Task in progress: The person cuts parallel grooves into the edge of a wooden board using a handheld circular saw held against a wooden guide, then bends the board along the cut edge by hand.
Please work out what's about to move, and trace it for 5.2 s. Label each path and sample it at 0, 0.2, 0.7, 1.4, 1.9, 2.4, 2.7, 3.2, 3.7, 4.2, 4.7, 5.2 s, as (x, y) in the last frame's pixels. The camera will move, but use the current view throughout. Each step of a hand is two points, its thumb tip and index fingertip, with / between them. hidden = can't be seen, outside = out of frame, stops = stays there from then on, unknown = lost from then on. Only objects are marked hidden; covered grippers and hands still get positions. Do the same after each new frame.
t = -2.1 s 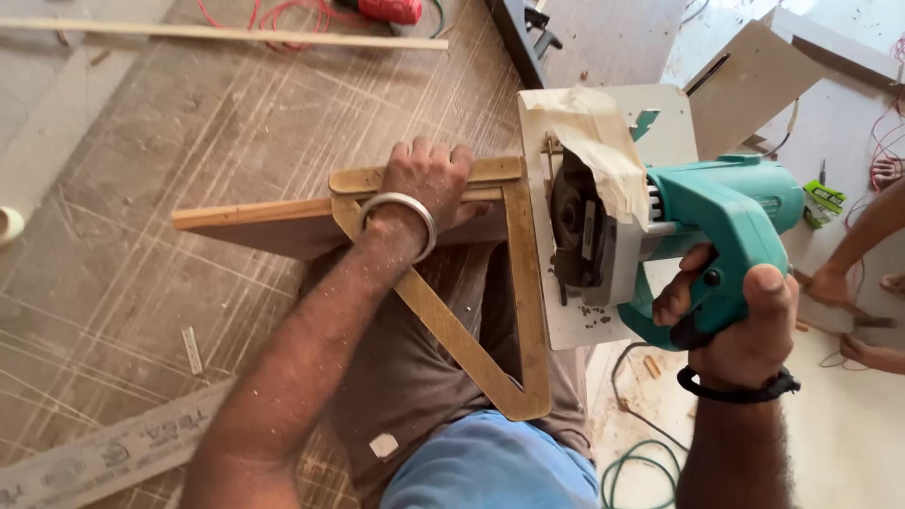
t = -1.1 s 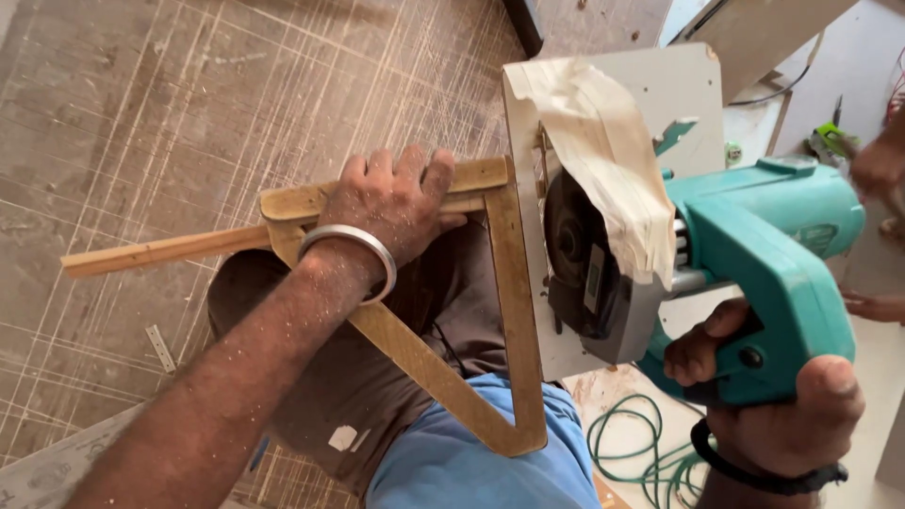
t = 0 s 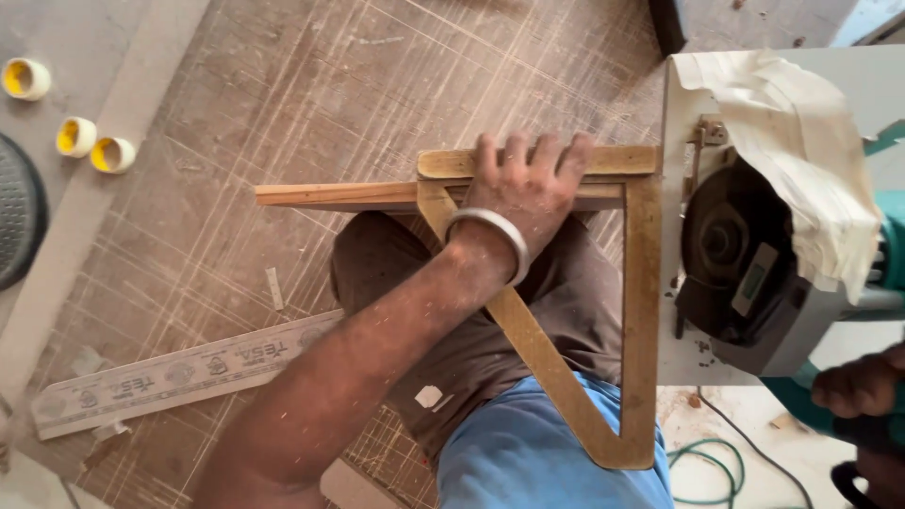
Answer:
teal circular saw with taped guard: (810, 240) (811, 239) (818, 265) (818, 205) (812, 142) (812, 245) (801, 218) (795, 155) (796, 228) (794, 217) (783, 147) (800, 229)
triangular wooden guide: (563, 276) (540, 272) (541, 262) stops
left hand: (553, 176)/(575, 130) (537, 178)/(563, 132) (550, 191)/(563, 133) (555, 201)/(558, 137) (553, 200)/(555, 137) (557, 198)/(557, 139) (555, 200)/(555, 138) (553, 197)/(551, 138) (556, 198)/(549, 140) (556, 200)/(547, 139) (557, 198)/(550, 135) (556, 191)/(549, 134)

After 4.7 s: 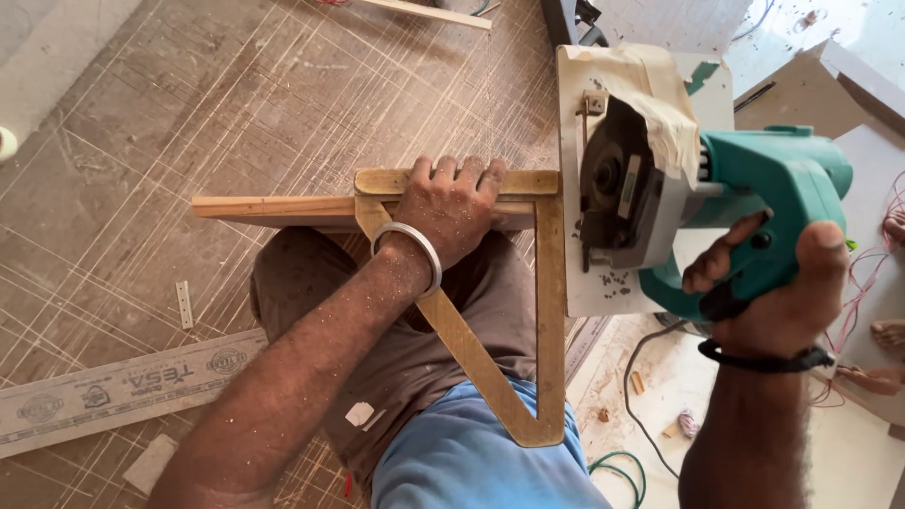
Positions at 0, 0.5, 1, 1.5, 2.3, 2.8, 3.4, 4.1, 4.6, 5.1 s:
teal circular saw with taped guard: (686, 184) (701, 255) (687, 217) (684, 189) (692, 256) (690, 229) (681, 181) (687, 231) (681, 170) (693, 238)
right hand: (823, 243)/(740, 251) (836, 355)/(748, 341) (816, 299)/(743, 291) (818, 259)/(738, 263) (819, 368)/(735, 350) (817, 322)/(737, 314) (818, 255)/(732, 256) (818, 319)/(737, 315) (820, 232)/(736, 241) (827, 331)/(740, 321)

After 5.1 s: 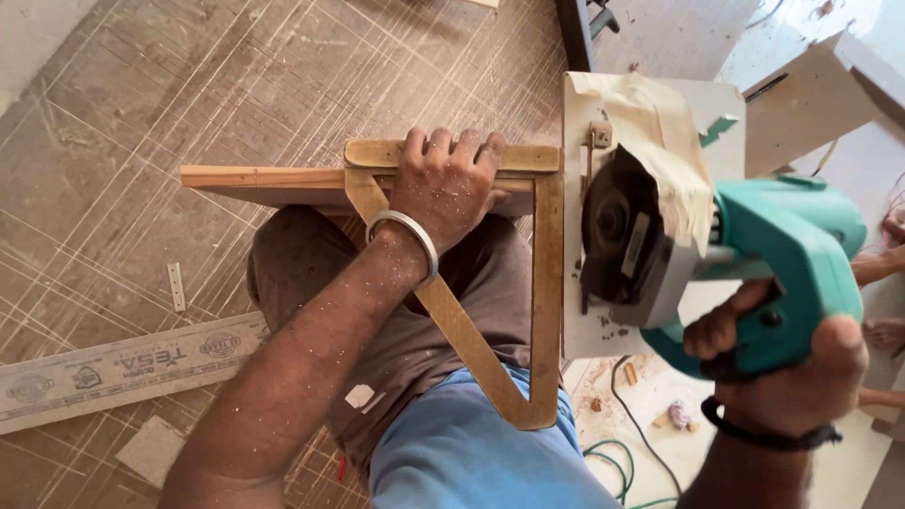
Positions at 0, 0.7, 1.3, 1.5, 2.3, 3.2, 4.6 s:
teal circular saw with taped guard: (700, 229) (692, 180) (694, 218) (699, 228) (692, 148) (692, 214) (692, 212)
right hand: (835, 326)/(745, 315) (829, 253)/(751, 253) (830, 315)/(742, 300) (833, 334)/(743, 319) (831, 215)/(744, 225) (825, 310)/(738, 300) (825, 306)/(743, 296)

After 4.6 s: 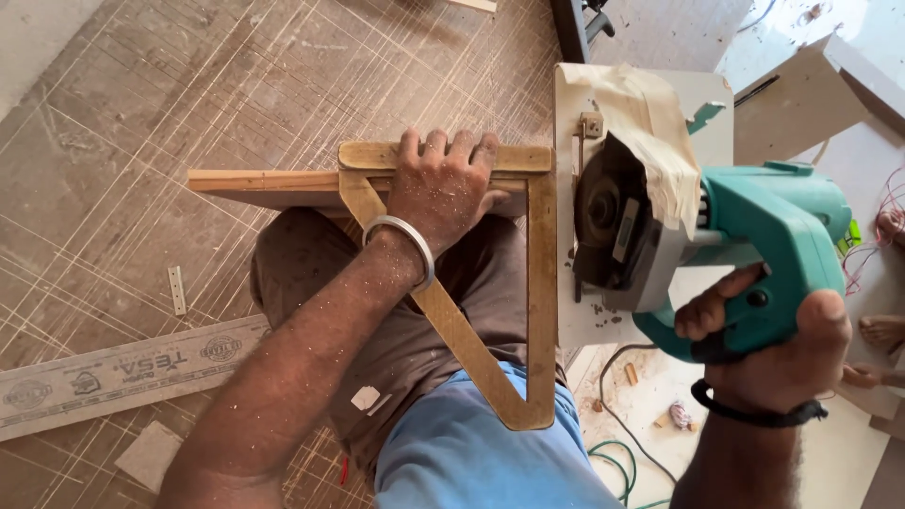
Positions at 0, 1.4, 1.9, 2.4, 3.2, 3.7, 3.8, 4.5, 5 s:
teal circular saw with taped guard: (686, 216) (686, 221) (678, 142) (688, 239) (677, 153) (676, 208) (680, 240) (677, 193) (677, 202)
right hand: (816, 306)/(737, 298) (821, 314)/(735, 306) (817, 200)/(730, 213) (823, 340)/(734, 327) (815, 210)/(728, 222) (821, 300)/(728, 293) (822, 338)/(727, 325) (803, 279)/(724, 277) (810, 285)/(724, 280)

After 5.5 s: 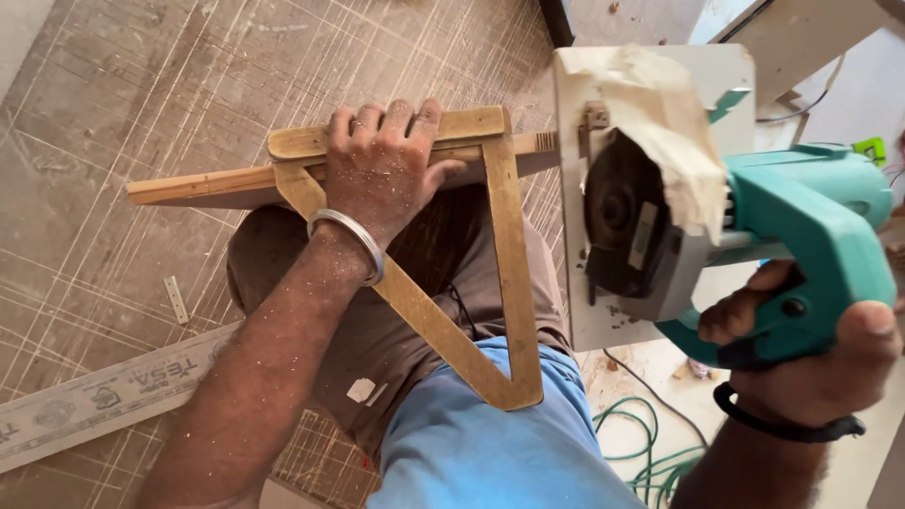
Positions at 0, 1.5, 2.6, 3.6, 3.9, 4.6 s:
teal circular saw with taped guard: (707, 212) (741, 201) (712, 177) (642, 194) (636, 190) (632, 185)
triangular wooden guide: (431, 233) (419, 232) (415, 220) stops
left hand: (460, 173)/(428, 108) (433, 171)/(403, 99) (434, 154)/(402, 89) (440, 163)/(411, 90) (441, 166)/(414, 93) (441, 166)/(417, 95)
right hand: (860, 317)/(763, 294) (877, 296)/(768, 288) (873, 250)/(771, 253) (768, 312)/(686, 296) (767, 306)/(683, 285) (757, 297)/(678, 288)

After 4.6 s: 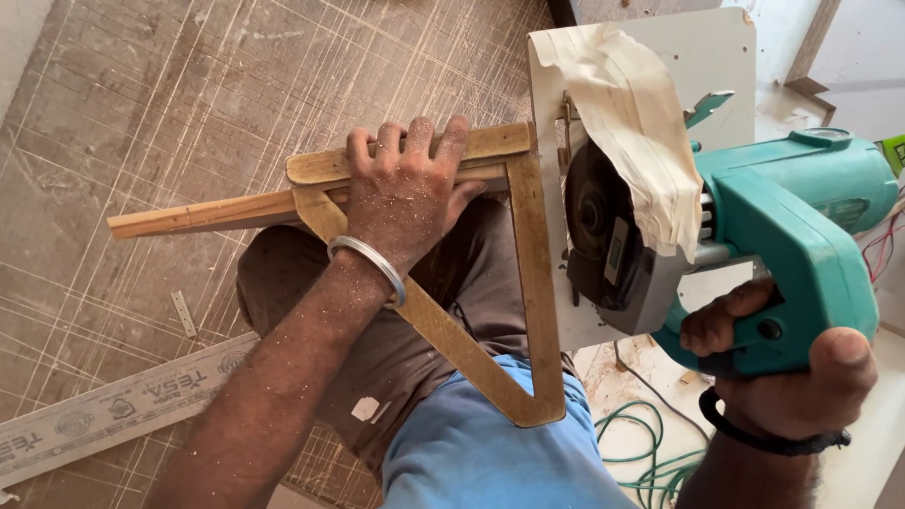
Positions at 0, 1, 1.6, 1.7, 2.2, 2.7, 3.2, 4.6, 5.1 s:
teal circular saw with taped guard: (690, 209) (694, 201) (692, 177) (691, 169) (681, 92) (697, 223) (686, 229) (692, 210) (688, 171)
right hand: (840, 337)/(741, 317) (843, 323)/(742, 304) (835, 292)/(741, 282) (834, 288)/(741, 279) (843, 169)/(740, 184) (859, 359)/(750, 318) (841, 369)/(740, 338) (839, 347)/(744, 319) (836, 296)/(742, 284)

